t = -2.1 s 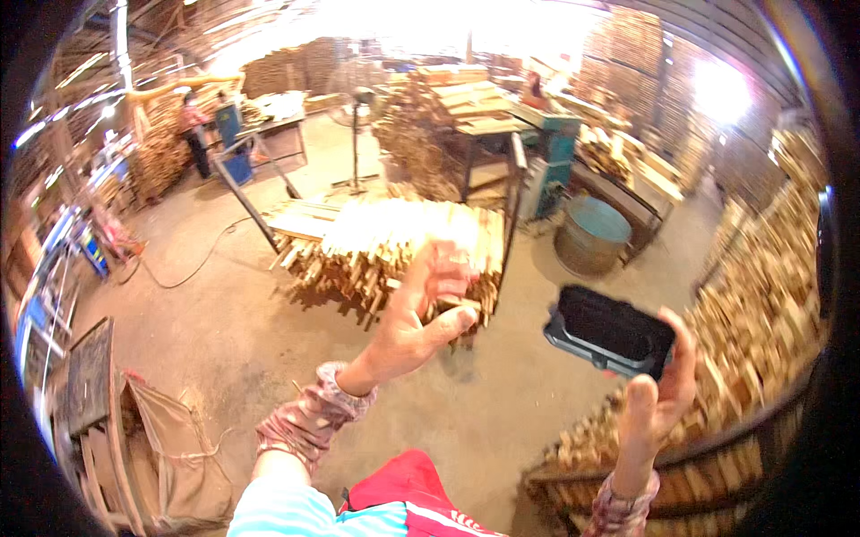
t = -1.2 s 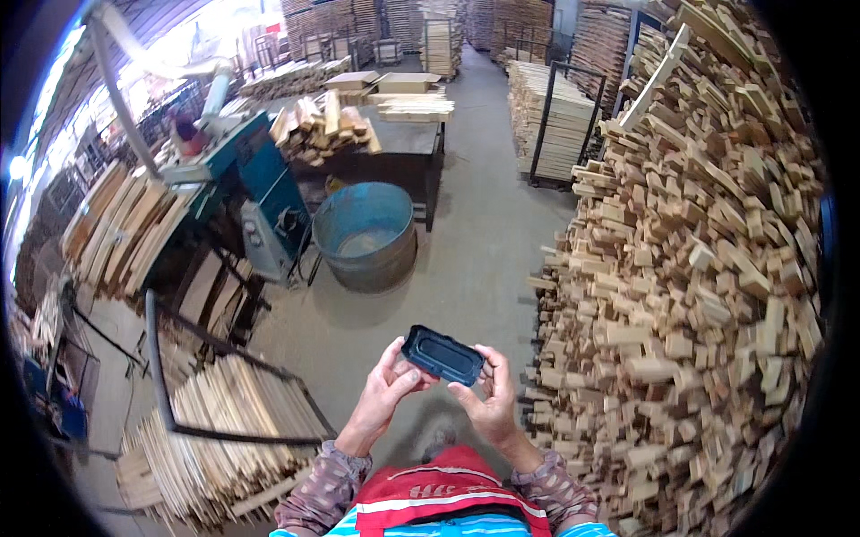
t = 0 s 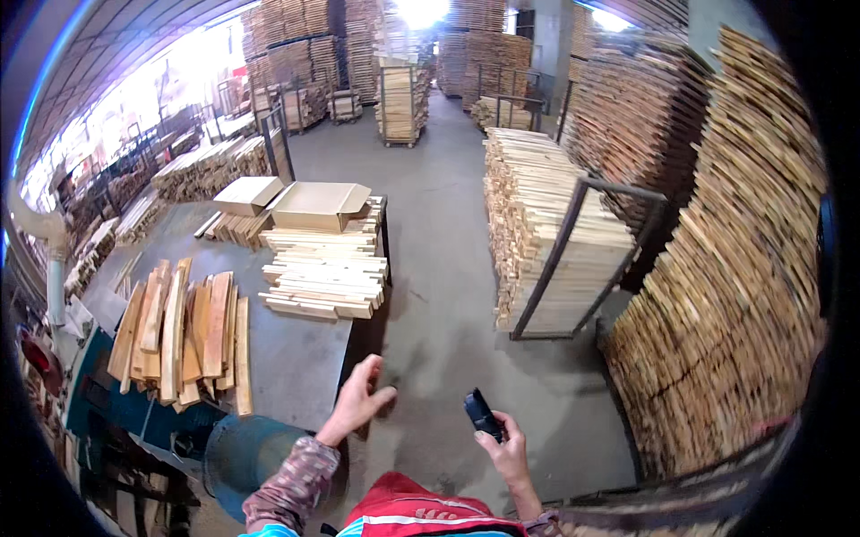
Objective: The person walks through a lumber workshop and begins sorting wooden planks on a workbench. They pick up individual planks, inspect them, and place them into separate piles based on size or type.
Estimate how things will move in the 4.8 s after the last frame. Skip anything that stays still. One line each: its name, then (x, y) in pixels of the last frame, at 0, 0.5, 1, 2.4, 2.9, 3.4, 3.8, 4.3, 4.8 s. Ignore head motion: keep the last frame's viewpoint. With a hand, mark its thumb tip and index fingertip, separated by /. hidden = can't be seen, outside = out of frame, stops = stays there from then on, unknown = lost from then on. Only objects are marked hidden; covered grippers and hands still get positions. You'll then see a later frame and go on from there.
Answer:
black phone: (484, 416) (456, 295) (437, 245) hidden hidden hidden hidden hidden hidden
large flattened cardboard box: (320, 204) (320, 204) (320, 203) (298, 205) (315, 214) (301, 216) (301, 216) (301, 216) hidden
left hand: (392, 392)/(380, 361) (373, 239)/(360, 221) (359, 224)/(356, 206) (337, 225)/(328, 222) (364, 230)/(347, 223) (402, 265)/(391, 266) (394, 299)/(380, 305) (413, 440)/(403, 456) outside
right hand: (477, 434)/(489, 415) (458, 306)/(463, 291) (441, 247)/(441, 241) (332, 191)/(329, 192) (371, 199)/(371, 205) (401, 219)/(399, 218) (352, 225)/(348, 226) (345, 377)/(339, 392) (203, 522)/(193, 535)

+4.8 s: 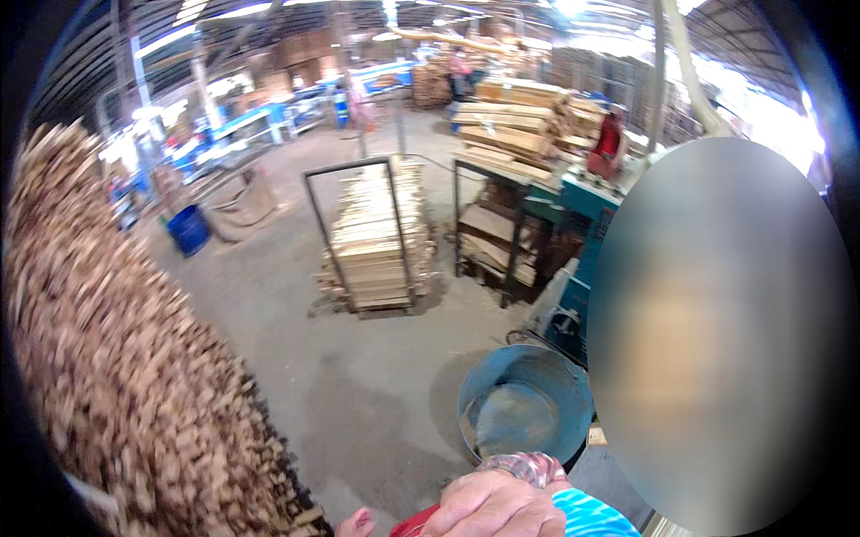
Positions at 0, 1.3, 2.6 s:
left hand: (375, 518)/(373, 509) (237, 166)/(235, 163) (241, 119)/(242, 118)
right hand: outside (246, 159)/(248, 155) (260, 122)/(259, 125)

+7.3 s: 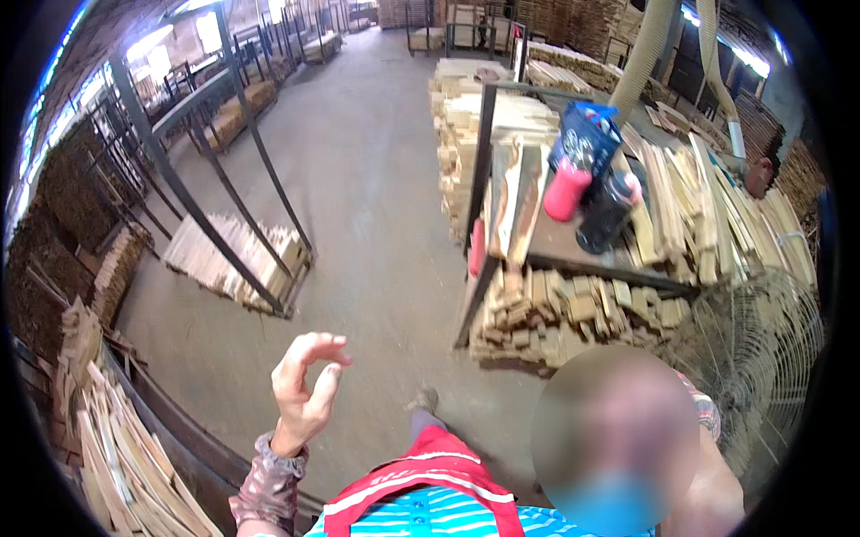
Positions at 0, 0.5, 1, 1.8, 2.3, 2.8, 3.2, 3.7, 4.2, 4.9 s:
pink knit work glove: hidden (483, 76) (483, 76) (483, 76) hidden hidden hidden (442, 125) (268, 237) (127, 371)
pink knit work glove: hidden hidden hidden hidden hidden hidden hidden (463, 110) (297, 288) (140, 410)
left hand: (334, 366)/(330, 341) (289, 223)/(292, 218) (363, 113)/(366, 111) (458, 81)/(461, 75) (494, 97)/(501, 84) (518, 89)/(528, 76) (496, 92)/(517, 82) (449, 131)/(485, 135) (291, 270)/(283, 305) (136, 418)/(142, 424)

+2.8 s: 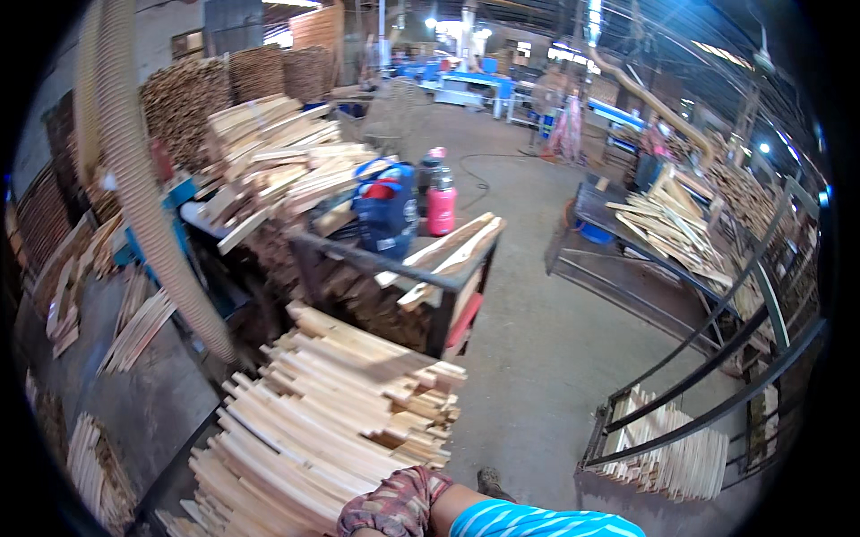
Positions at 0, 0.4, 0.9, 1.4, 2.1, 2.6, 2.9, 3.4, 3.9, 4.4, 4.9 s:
pink knit work glove: hidden hidden (530, 273) (624, 219) (672, 219) (684, 211) (670, 202) stops
pink knit work glove: hidden hidden (508, 264) (602, 216) (661, 216) (653, 209) (653, 212) (663, 220) hidden hidden hidden
left hand: (215, 480)/(171, 471) (379, 365)/(323, 349) (529, 248)/(501, 225) (608, 226)/(606, 216) (659, 209)/(659, 216) (668, 223)/(669, 220) (668, 225)/(665, 218) (663, 214)/(664, 215) (662, 214)/(662, 214) (658, 216)/(661, 217) (672, 211)/(670, 211)

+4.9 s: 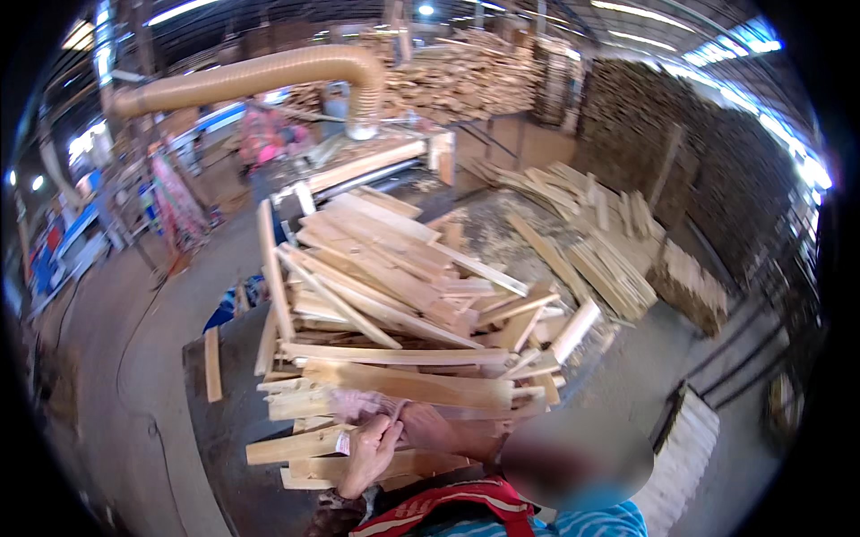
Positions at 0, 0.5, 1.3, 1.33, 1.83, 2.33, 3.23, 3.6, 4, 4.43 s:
pink knit work glove: (363, 407) (373, 395) (399, 384) (399, 385) (401, 387) (399, 398) (369, 404) (409, 424) (401, 429) (401, 433)
pink knit work glove: hidden (404, 465) (379, 410) (378, 411) (379, 426) (377, 436) (346, 455) (321, 431) (306, 432) (297, 428)
left hand: (395, 424)/(388, 433) (395, 432)/(389, 445) (434, 426)/(419, 431) (437, 425)/(421, 430) (448, 437)/(441, 437) (444, 448)/(435, 447) (415, 448)/(414, 455) (275, 426)/(291, 414) (261, 424)/(270, 410) (251, 427)/(261, 409)
right hand: (393, 436)/(387, 417) (375, 399)/(365, 386) (370, 391)/(357, 377) (371, 390)/(357, 377) (377, 397)/(351, 387) (368, 396)/(353, 385) (356, 379)/(342, 371) (372, 411)/(366, 408) (402, 383)/(358, 398) (371, 427)/(357, 424)

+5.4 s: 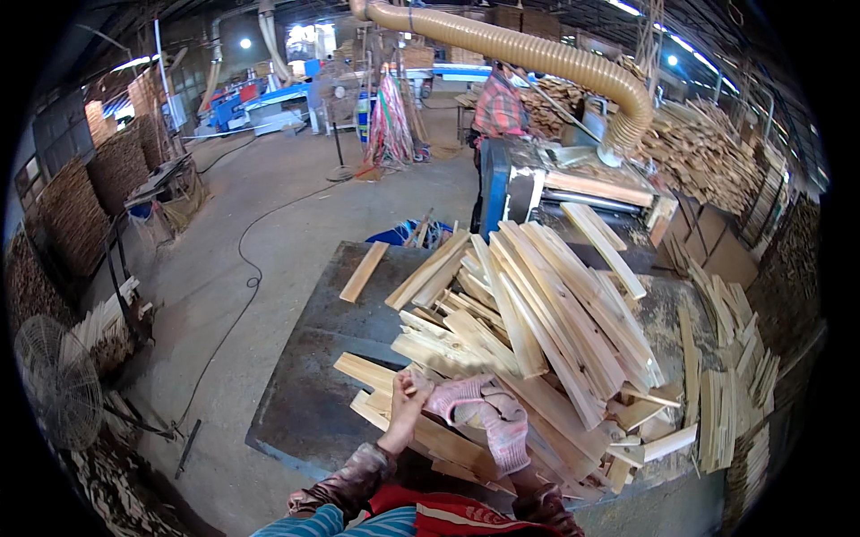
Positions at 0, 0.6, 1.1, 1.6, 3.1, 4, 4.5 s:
pink knit work glove: (454, 397) (483, 410) (475, 416) (454, 364) (448, 412) (424, 424) (394, 431)
left hand: (425, 380)/(420, 372) (470, 414)/(474, 396) (459, 410)/(466, 402) (442, 374)/(442, 369) (465, 416)/(483, 401) (435, 396)/(448, 399) (389, 396)/(410, 397)
right hand: (479, 406)/(480, 401) (477, 413)/(473, 412) (481, 411)/(479, 407) (459, 399)/(474, 389) (424, 450)/(428, 450) (390, 470)/(399, 474) (364, 478)/(372, 484)

